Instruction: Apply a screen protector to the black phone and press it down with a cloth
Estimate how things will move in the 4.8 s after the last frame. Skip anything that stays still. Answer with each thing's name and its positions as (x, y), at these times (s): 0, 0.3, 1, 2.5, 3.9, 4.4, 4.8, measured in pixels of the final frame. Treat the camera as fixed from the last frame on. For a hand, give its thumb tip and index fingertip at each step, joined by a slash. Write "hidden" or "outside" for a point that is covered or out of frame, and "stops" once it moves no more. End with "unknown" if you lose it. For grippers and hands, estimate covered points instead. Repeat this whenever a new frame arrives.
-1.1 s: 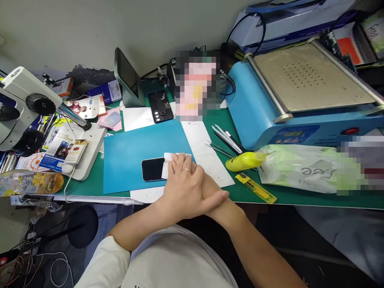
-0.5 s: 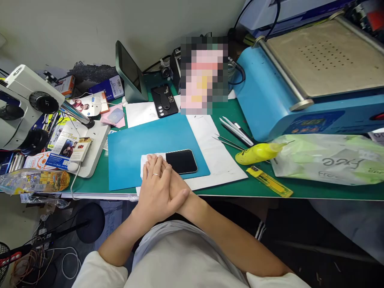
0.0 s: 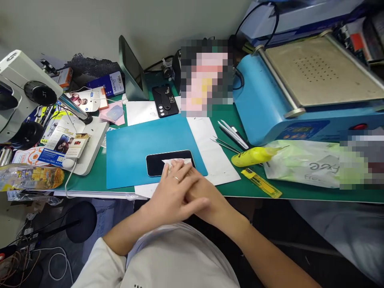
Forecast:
white cleaning cloth: (176, 166) (180, 152) (180, 145) stops
left hand: (209, 202)/(201, 179) (150, 171)/(142, 152) (156, 180)/(146, 151) (155, 180)/(150, 160) (155, 180)/(150, 158) (153, 175)/(149, 154) (153, 175)/(149, 152)
right hand: (166, 192)/(161, 167) (173, 168)/(175, 143) (157, 168)/(156, 150) (140, 178)/(146, 160) (138, 183)/(145, 159) (138, 179)/(144, 156) (191, 164)/(191, 150)

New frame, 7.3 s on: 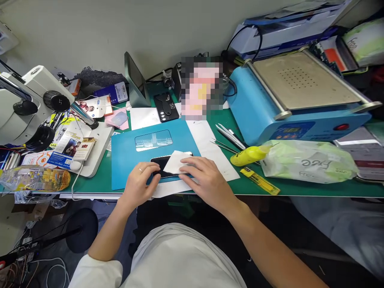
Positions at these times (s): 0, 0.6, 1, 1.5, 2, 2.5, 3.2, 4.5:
white cleaning cloth: (177, 162) (172, 161) (183, 161) (183, 161) (174, 163) (156, 169) (154, 174) (187, 163)
left hand: (158, 175)/(161, 171) (198, 185)/(184, 157) (214, 197)/(200, 158) (213, 197)/(199, 158) (208, 193)/(190, 158) (181, 194)/(168, 164) (174, 194)/(160, 170) (218, 188)/(201, 159)
right hand: (182, 174)/(180, 171) (208, 180)/(202, 173) (205, 154)/(196, 144) (206, 159)/(197, 145) (202, 161)/(191, 147) (200, 163)/(191, 149) (199, 165)/(192, 152) (208, 160)/(196, 147)

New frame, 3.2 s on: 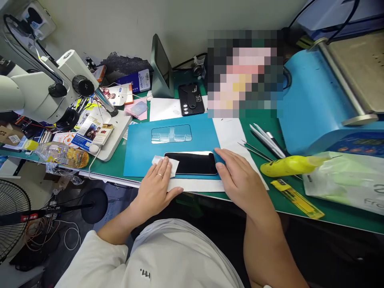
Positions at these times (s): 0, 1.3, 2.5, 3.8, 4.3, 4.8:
white cleaning cloth: (165, 166) (203, 160) (171, 156) (169, 160) (186, 164) (204, 156)
left hand: (183, 189)/(172, 163) (235, 192)/(221, 158) (193, 177)/(184, 151) (192, 178)/(179, 153) (203, 191)/(196, 163) (228, 180)/(223, 153)
right hand: (217, 165)/(211, 149) (230, 160)/(218, 145) (221, 162)/(213, 145) (220, 162)/(228, 140) (232, 174)/(224, 143) (222, 170)/(213, 146)

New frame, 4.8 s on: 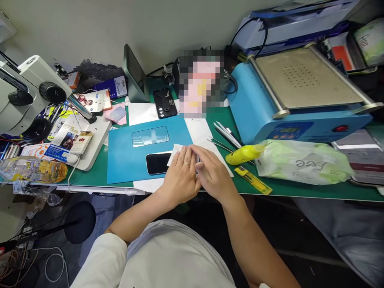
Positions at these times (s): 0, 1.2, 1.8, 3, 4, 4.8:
white cleaning cloth: (182, 156) (148, 166) (175, 157) (177, 163) (151, 162) (159, 159)
left hand: (204, 175)/(196, 152) (155, 183)/(154, 161) (198, 177)/(188, 154) (204, 194)/(190, 160) (175, 184)/(162, 158) (189, 181)/(169, 154)
right hand: (196, 167)/(187, 146) (181, 171)/(183, 143) (184, 169)/(183, 144) (194, 163)/(189, 144) (195, 158)/(191, 142) (195, 161)/(190, 144)

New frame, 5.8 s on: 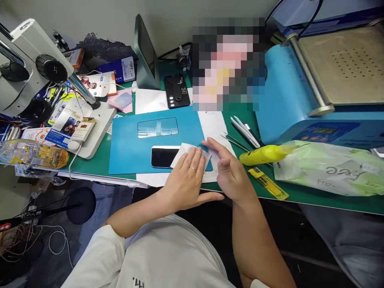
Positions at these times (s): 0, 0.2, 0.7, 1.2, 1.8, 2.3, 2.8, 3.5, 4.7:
white cleaning cloth: (191, 157) (170, 159) (186, 159) (167, 157) (162, 157) (175, 159) (191, 159) (173, 157) (184, 158)
left hand: (227, 200)/(206, 156) (198, 198)/(182, 159) (215, 199)/(202, 160) (191, 187)/(180, 155) (182, 181)/(173, 153) (198, 196)/(186, 159) (228, 208)/(207, 157) (181, 176)/(184, 163) (190, 160)/(168, 170)
right hand: (223, 161)/(205, 138) (220, 162)/(204, 138) (220, 162)/(204, 138) (220, 161)/(203, 137) (220, 161)/(203, 137) (218, 163)/(202, 138) (216, 163)/(200, 138) (217, 160)/(218, 129) (205, 155)/(211, 130)

